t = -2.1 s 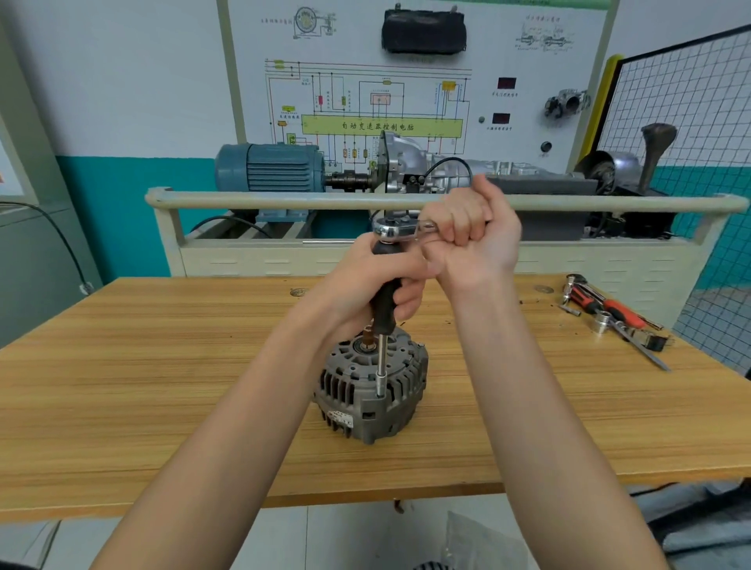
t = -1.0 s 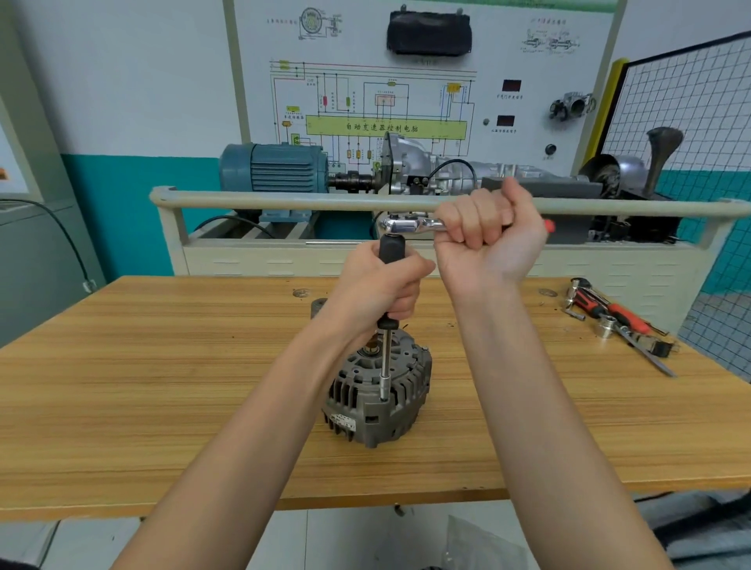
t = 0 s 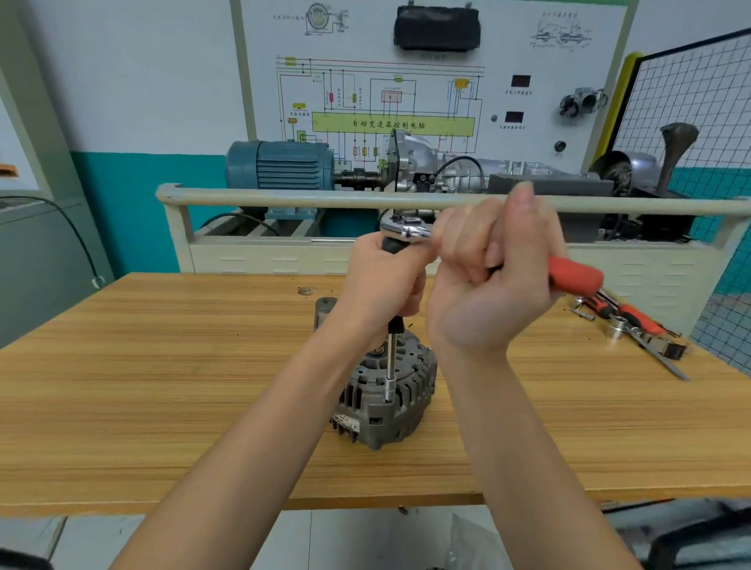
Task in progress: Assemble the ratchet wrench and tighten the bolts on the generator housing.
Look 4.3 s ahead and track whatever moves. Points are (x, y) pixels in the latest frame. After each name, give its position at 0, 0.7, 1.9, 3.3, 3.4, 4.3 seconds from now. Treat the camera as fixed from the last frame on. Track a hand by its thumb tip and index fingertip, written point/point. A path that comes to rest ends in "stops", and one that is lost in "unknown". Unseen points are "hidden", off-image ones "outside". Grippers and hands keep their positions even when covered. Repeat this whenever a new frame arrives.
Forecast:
red-handled ratchet wrench: (481, 250) (496, 235) (491, 238) (479, 231) (469, 246) (455, 254)
left hand: (425, 259)/(406, 268) (438, 266)/(421, 263) (429, 267)/(412, 267) (421, 262)/(401, 265) (418, 255)/(402, 261) (417, 251)/(413, 256)
right hand: (499, 188)/(501, 254) (528, 177)/(543, 242) (502, 167)/(511, 242) (491, 162)/(510, 237) (474, 179)/(482, 250) (459, 182)/(455, 253)

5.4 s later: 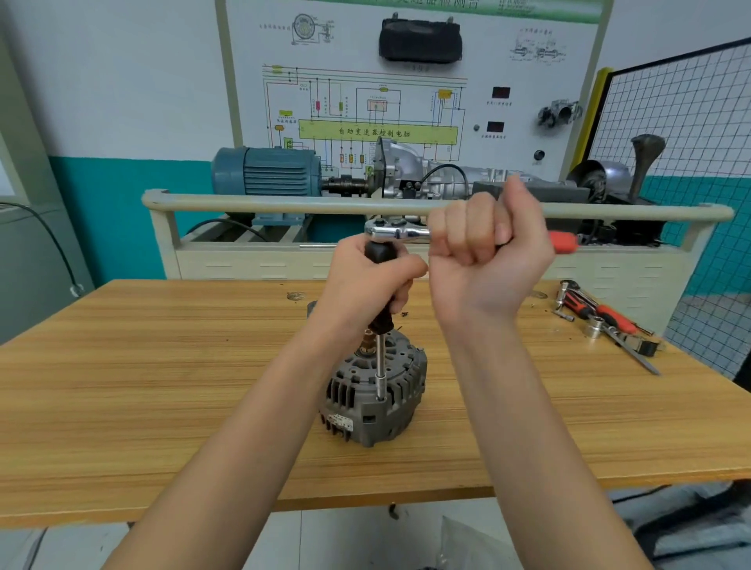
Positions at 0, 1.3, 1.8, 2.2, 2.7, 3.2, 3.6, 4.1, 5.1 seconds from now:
red-handled ratchet wrench: (467, 236) (455, 229) (445, 233) (475, 241) (449, 227) (462, 245) (458, 232) (454, 253) (467, 234)
left hand: (420, 272)/(401, 271) (415, 267)/(386, 271) (429, 278)/(401, 287) (417, 265)/(399, 266) (438, 270)/(405, 282) (413, 249)/(399, 257) (446, 278)/(436, 275) (412, 256)/(401, 268) (427, 254)/(427, 256)
right hand: (492, 173)/(500, 244) (475, 173)/(495, 231) (480, 178)/(503, 231) (495, 181)/(501, 249) (485, 177)/(503, 226) (459, 186)/(461, 245) (495, 186)/(517, 237) (454, 201)/(448, 257) (489, 180)/(505, 245)

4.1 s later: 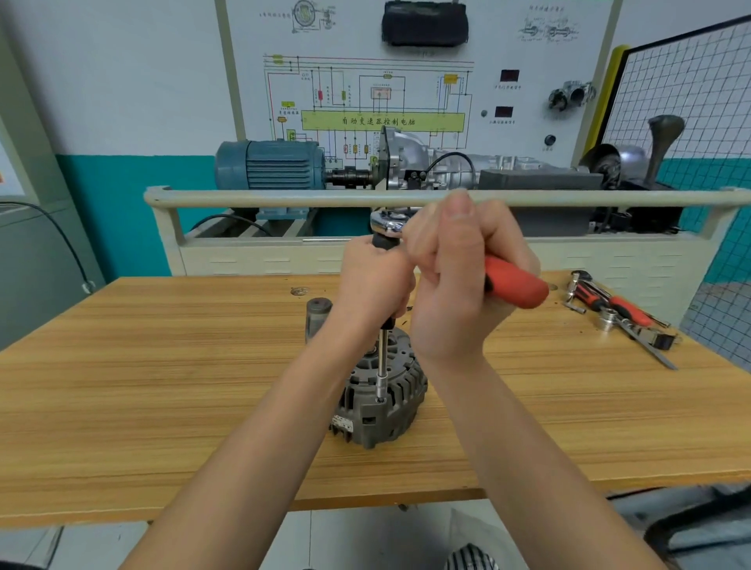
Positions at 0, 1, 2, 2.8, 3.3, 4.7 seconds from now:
red-handled ratchet wrench: (448, 253) (464, 231) (446, 220) (450, 219) (439, 246) (428, 217)
left hand: (411, 252)/(397, 266) (424, 251)/(423, 255) (427, 261)/(393, 273) (431, 267)/(399, 275) (411, 232)/(405, 263) (431, 274)/(396, 283)
right hand: (447, 196)/(441, 258) (488, 171)/(505, 242) (476, 171)/(498, 223) (477, 165)/(502, 216) (430, 187)/(429, 245) (453, 173)/(478, 218)

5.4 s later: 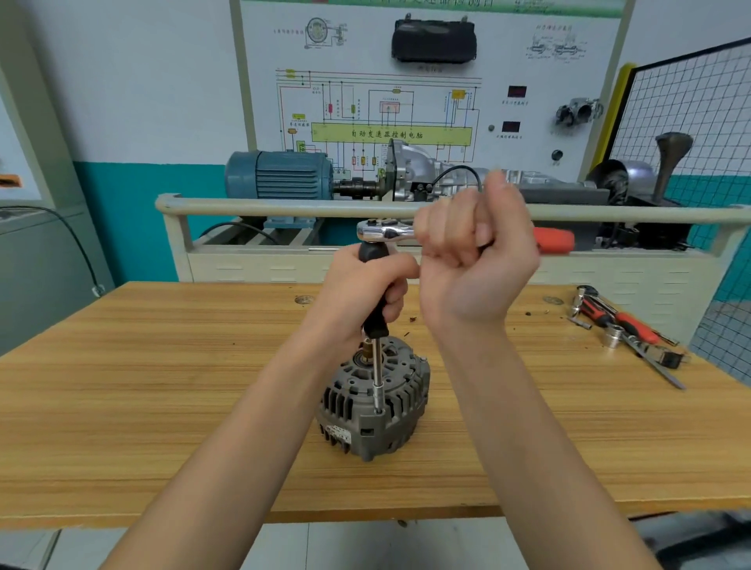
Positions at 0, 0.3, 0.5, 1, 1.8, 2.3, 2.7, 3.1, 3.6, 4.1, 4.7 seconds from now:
red-handled ratchet wrench: (462, 236) (433, 229) (466, 235) (444, 230) (459, 239) (467, 241) (465, 237) (460, 231) (464, 234) (465, 253) (476, 238)
left hand: (416, 272)/(393, 276) (431, 281)/(389, 278) (418, 273)/(387, 270) (428, 278)/(394, 281) (418, 275)/(391, 280) (418, 269)/(388, 272) (420, 273)/(397, 278) (411, 267)/(383, 272) (426, 267)/(406, 284) (402, 264)/(388, 277) (432, 277)/(398, 287)
right hand: (469, 175)/(481, 238) (462, 184)/(484, 228) (483, 177)/(501, 241) (475, 178)/(494, 230) (473, 174)/(492, 249) (484, 176)/(494, 246) (472, 172)/(494, 245) (475, 171)/(490, 231) (496, 179)/(513, 237) (464, 192)/(480, 250) (502, 185)/(521, 244)

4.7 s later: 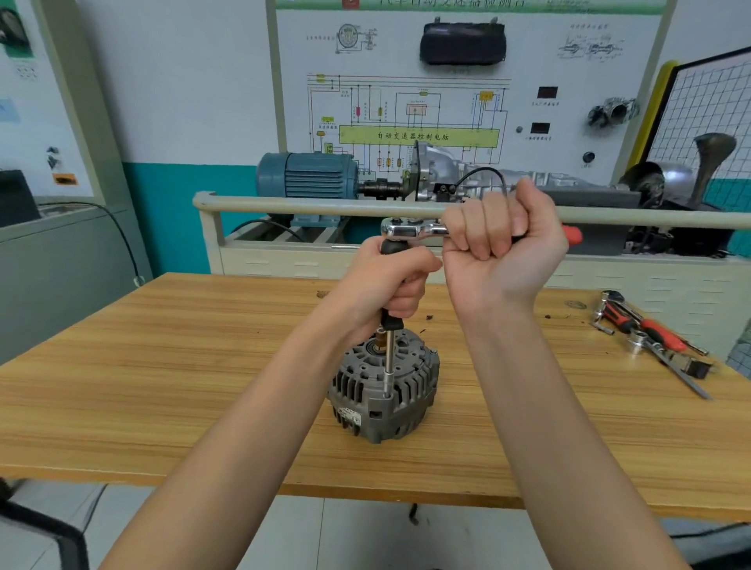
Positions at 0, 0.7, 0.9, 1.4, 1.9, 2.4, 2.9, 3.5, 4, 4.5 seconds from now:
red-handled ratchet wrench: (479, 232) (471, 234) (473, 230) (469, 234) (430, 243) (453, 221) (453, 238) (472, 233) (443, 225) (447, 256)
left hand: (439, 270)/(405, 276) (440, 275)/(397, 283) (433, 273)/(398, 273) (435, 270)/(414, 272) (413, 251)/(403, 258) (433, 276)/(390, 282) (419, 266)/(398, 267) (422, 265)/(397, 265) (442, 268)/(411, 278) (417, 254)/(405, 262)
right hand: (505, 182)/(519, 237) (502, 186)/(517, 237) (498, 182)/(507, 238) (483, 179)/(484, 233) (429, 186)/(430, 241) (482, 173)/(499, 220) (455, 178)/(472, 247) (493, 177)/(500, 240) (477, 181)/(498, 224) (449, 201)/(447, 261)

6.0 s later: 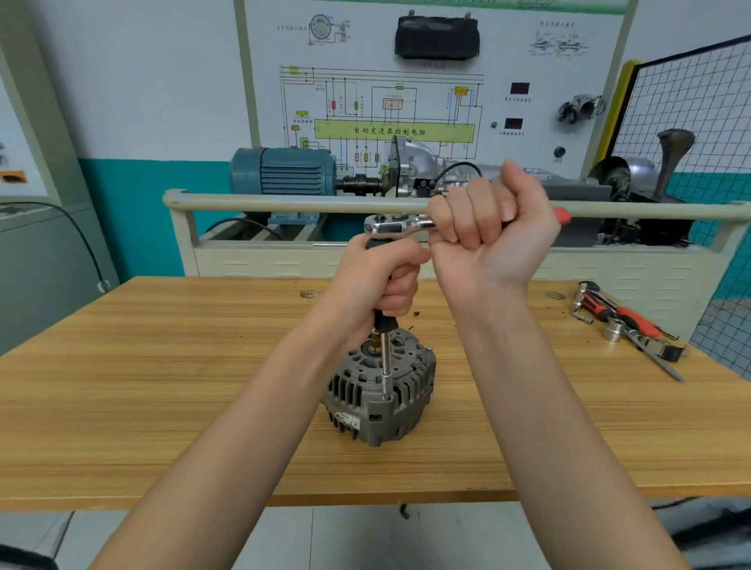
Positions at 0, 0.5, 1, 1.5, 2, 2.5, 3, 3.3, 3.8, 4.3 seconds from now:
red-handled ratchet wrench: (465, 221) (450, 216) (473, 239) (452, 220) (467, 242) (451, 219) (472, 221) (456, 217) (472, 225) (457, 219)
left hand: (428, 260)/(390, 270) (434, 253)/(407, 272) (421, 256)/(405, 260) (449, 268)/(410, 278) (420, 252)/(400, 260) (435, 264)/(395, 268) (428, 258)/(407, 262) (432, 256)/(392, 268) (420, 256)/(400, 259) (432, 264)/(394, 273)
right hand: (486, 166)/(505, 223) (480, 164)/(504, 211) (489, 177)/(494, 246) (488, 182)/(506, 229) (469, 189)/(478, 249) (481, 172)/(502, 218) (497, 168)/(512, 225) (482, 170)/(504, 217) (491, 163)/(500, 232) (489, 173)/(504, 222)

